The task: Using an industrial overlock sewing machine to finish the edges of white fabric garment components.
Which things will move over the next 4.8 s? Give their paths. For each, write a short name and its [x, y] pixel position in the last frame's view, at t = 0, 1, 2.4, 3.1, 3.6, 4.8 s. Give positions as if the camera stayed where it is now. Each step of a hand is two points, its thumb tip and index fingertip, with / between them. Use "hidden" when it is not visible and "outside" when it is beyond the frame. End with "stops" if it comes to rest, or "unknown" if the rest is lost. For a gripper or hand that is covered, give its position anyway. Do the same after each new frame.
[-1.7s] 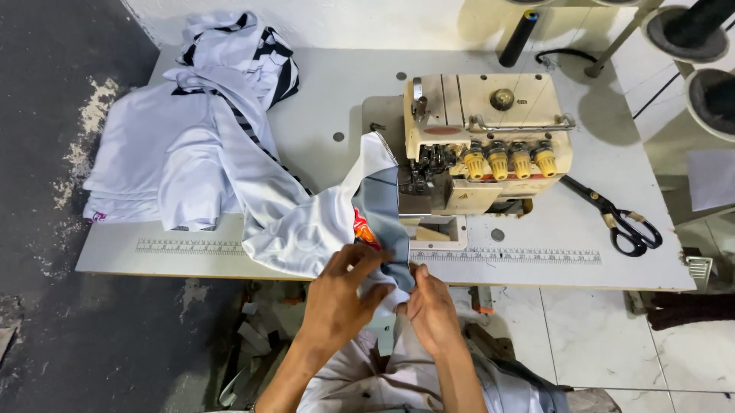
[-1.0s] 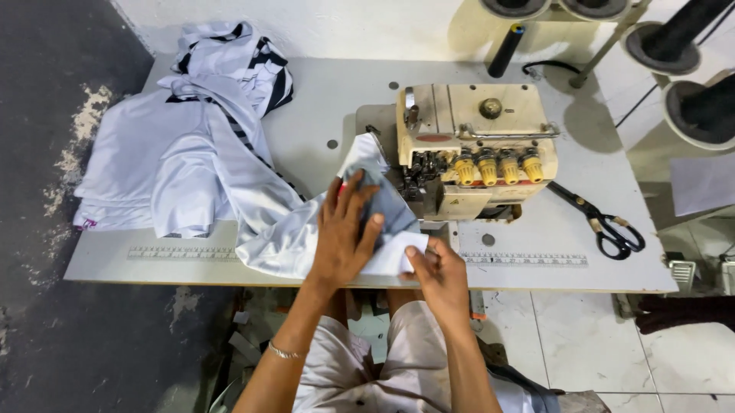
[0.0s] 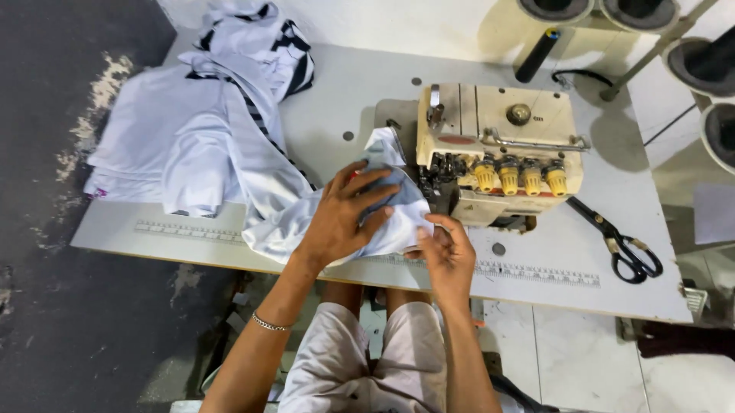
white jersey with grey panel and red logo: [287, 212] [289, 208] [289, 207] [292, 205] [290, 193] [297, 192]
left hand: [390, 210]/[400, 189] [378, 208]/[398, 193] [396, 213]/[400, 186] [402, 203]/[406, 178] [410, 179]/[408, 153] [415, 198]/[418, 189]
right hand: [423, 231]/[430, 220] [403, 250]/[409, 254] [402, 256]/[417, 249] [405, 250]/[419, 243] [413, 223]/[434, 217] [412, 223]/[420, 215]

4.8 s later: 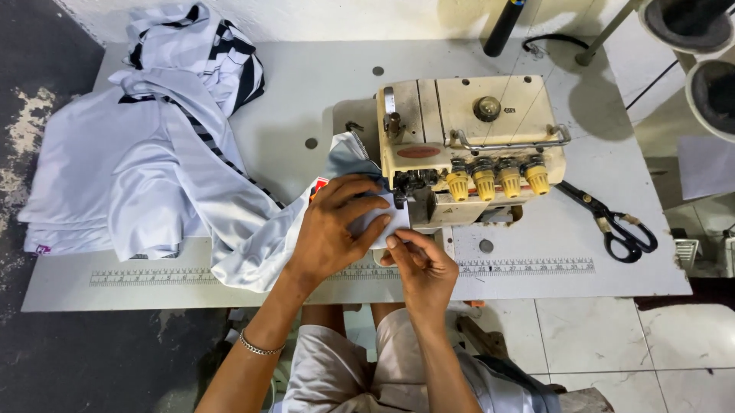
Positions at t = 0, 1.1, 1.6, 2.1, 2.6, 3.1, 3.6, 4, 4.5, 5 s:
white jersey with grey panel and red logo: [253, 229] [240, 212] [244, 237] [268, 248] [266, 246] [259, 249] [269, 254] [271, 256] [269, 263] [189, 266]
left hand: [385, 215]/[387, 206] [371, 168]/[376, 149] [355, 221]/[327, 178] [402, 321]/[411, 280] [388, 315]/[394, 281] [365, 280]/[370, 251] [400, 285]/[405, 276] [394, 290]/[396, 282] [374, 290]/[378, 286] [296, 328]/[305, 305]
right hand: [387, 241]/[394, 230] [407, 240]/[425, 219] [405, 259]/[402, 256] [442, 235]/[434, 239] [450, 224]/[440, 227] [448, 258]/[440, 266] [414, 249]/[413, 251] [440, 240]/[437, 243] [457, 248]/[454, 247] [452, 250]/[451, 244]

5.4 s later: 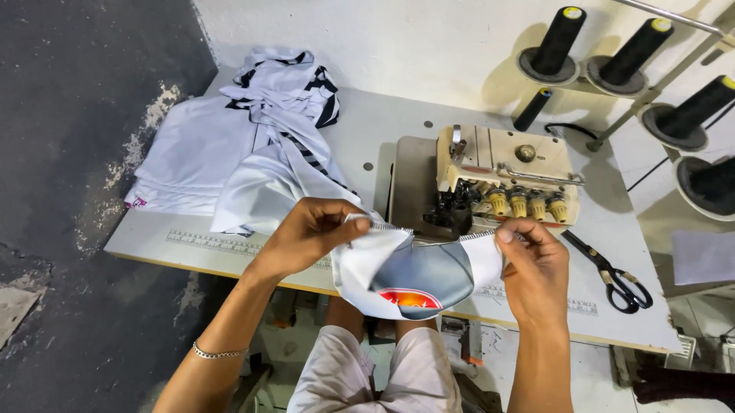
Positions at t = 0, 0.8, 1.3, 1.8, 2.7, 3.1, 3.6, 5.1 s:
white jersey with grey panel and red logo: [316, 195] [327, 196] [348, 210] [353, 214] [337, 217] [347, 218] [351, 217] [336, 217]
black tailor scissors: [609, 272] [609, 272] [609, 272] [613, 282] [445, 312] [483, 351] [482, 348] [476, 352]
left hand: [368, 226]/[371, 232] [372, 221]/[372, 217] [370, 280]/[370, 285] [415, 278]/[416, 278] [400, 276]/[401, 281] [408, 275]/[410, 281] [413, 283]/[414, 286] [353, 259]/[362, 256]
right hand: [500, 229]/[499, 230] [490, 243]/[491, 245] [476, 284]/[474, 282] [567, 238]/[575, 235] [423, 280]/[423, 284] [437, 307]/[445, 309] [434, 298]/[444, 287] [426, 302]/[435, 304]

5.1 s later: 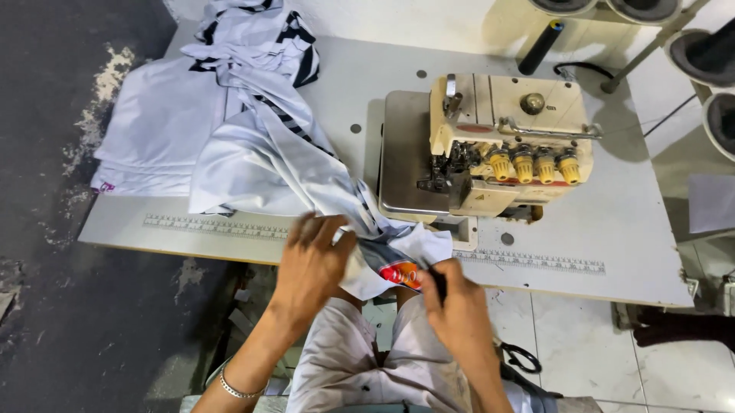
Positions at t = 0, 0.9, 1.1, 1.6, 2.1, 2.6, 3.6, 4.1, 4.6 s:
black tailor scissors: [477, 325] [477, 321] [476, 313] [484, 308] [526, 294] [527, 303] [513, 320] [480, 287] [475, 304]
left hand: [340, 239]/[350, 235] [389, 279]/[406, 246] [391, 288]/[410, 283] [395, 286]/[411, 286] [416, 256]/[439, 258] [415, 258]/[438, 249] [391, 264]/[404, 230] [335, 268]/[343, 233] [405, 248]/[387, 251]
right hand: [423, 277]/[433, 277] [417, 281]/[421, 279] [421, 270]/[425, 267] [422, 266]/[429, 260] [454, 240]/[456, 243] [462, 245]/[458, 244] [467, 250]/[474, 248] [433, 243]/[443, 245] [408, 276]/[408, 272]

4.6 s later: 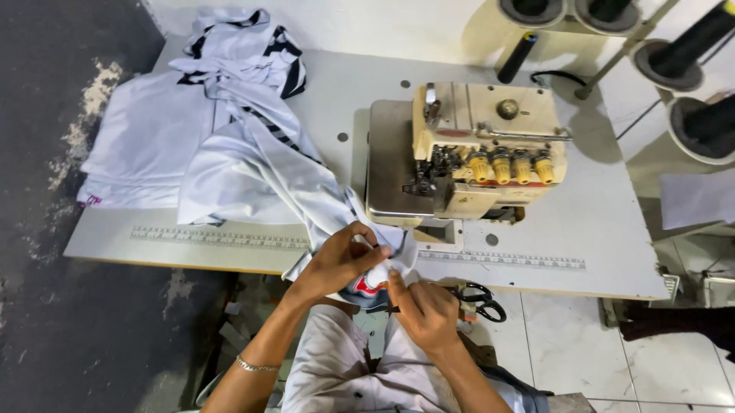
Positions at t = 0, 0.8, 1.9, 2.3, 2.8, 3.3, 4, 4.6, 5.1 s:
white jersey with grey panel and red logo: [312, 201] [312, 199] [310, 197] [308, 194] [320, 187] [311, 197] [322, 203] [318, 217] [433, 377]
black tailor scissors: [457, 301] [443, 299] [488, 317] [540, 301] [585, 228] [580, 231] stops
left hand: [390, 250]/[372, 254] [398, 282]/[393, 244] [405, 295]/[414, 253] [381, 283]/[384, 228] [387, 285]/[385, 245] [379, 275]/[382, 244] [379, 304]/[362, 259] [424, 350]/[423, 240] [393, 323]/[416, 313]
right hand: [394, 277]/[393, 272] [405, 257]/[401, 258] [409, 276]/[415, 269] [490, 260]/[470, 254] [559, 196]/[559, 178] [544, 233]/[538, 226] [495, 203]/[493, 214] [494, 333]/[504, 312] outside/[711, 407]

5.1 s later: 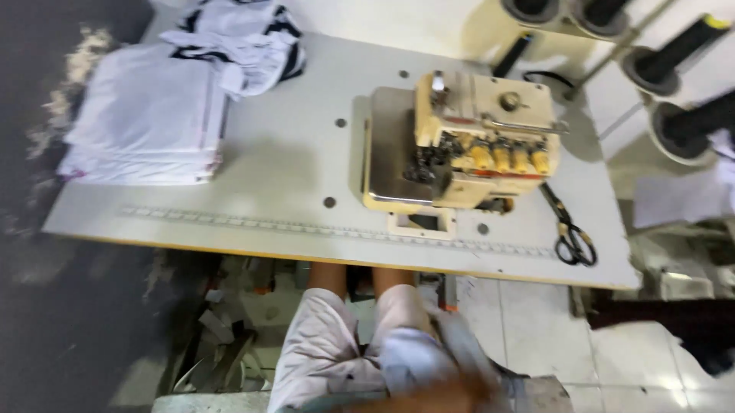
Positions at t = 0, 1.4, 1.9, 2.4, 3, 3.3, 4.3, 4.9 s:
white fabric panel with dark label: [147, 109] [154, 106] [256, 179] [279, 192] [272, 187] [302, 201] [294, 169] [287, 175]
black and white striped fabric bundle: [243, 41] [243, 41] [243, 41] [241, 33] [246, 24] stops
left hand: [385, 310]/[407, 301] [178, 135]/[182, 131] [334, 228]/[324, 204] [308, 116]/[296, 109] [203, 162]/[183, 167] [261, 179]/[232, 154] [287, 155]/[277, 181] [344, 156]/[331, 140]
right hand: [671, 410]/[669, 393] [408, 237]/[402, 234] [409, 236]/[401, 238] [406, 233]/[401, 245] stops

